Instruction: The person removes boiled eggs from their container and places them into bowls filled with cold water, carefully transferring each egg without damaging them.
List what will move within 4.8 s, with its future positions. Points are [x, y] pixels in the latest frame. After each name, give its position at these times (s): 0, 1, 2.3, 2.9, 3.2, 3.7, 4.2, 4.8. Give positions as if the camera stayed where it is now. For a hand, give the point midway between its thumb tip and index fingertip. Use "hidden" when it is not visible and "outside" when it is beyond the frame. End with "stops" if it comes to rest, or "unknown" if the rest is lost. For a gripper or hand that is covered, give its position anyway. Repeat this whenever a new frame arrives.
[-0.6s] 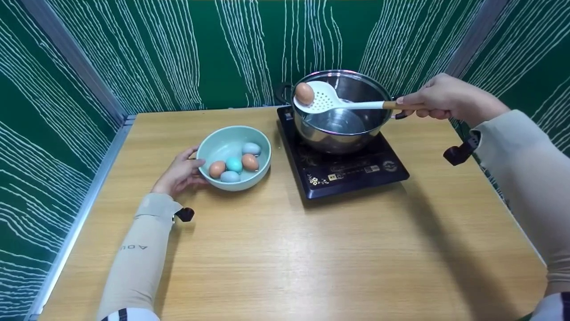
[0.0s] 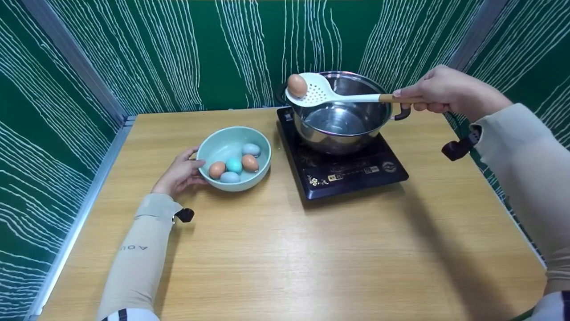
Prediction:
white slotted spoon with wooden handle: [337, 98] [298, 110] [282, 147] [282, 148] [281, 146] [275, 145] [273, 143] [274, 127]
brown egg: [297, 86] [258, 100] [242, 150] [245, 158] [246, 161] [241, 176] stops
right hand: [406, 99] [372, 112] [350, 144] [348, 144] [345, 139] [334, 137] [334, 136] [340, 131]

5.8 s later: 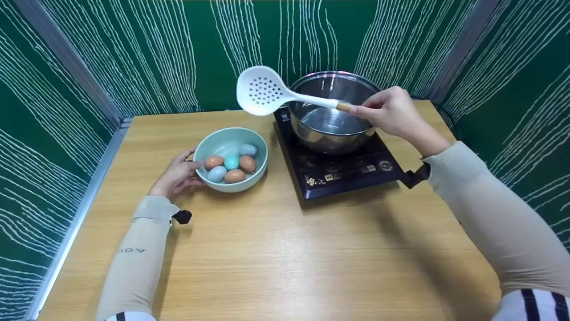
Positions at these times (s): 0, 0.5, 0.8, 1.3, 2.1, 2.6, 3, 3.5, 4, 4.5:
white slotted spoon with wooden handle: [294, 96] [317, 81] [334, 77] [363, 72] [404, 82] [412, 104] [412, 121] [409, 133] stops
right hand: [364, 112] [387, 108] [398, 108] [419, 108] [446, 119] [446, 137] [443, 151] [439, 158] [437, 164] [441, 166]

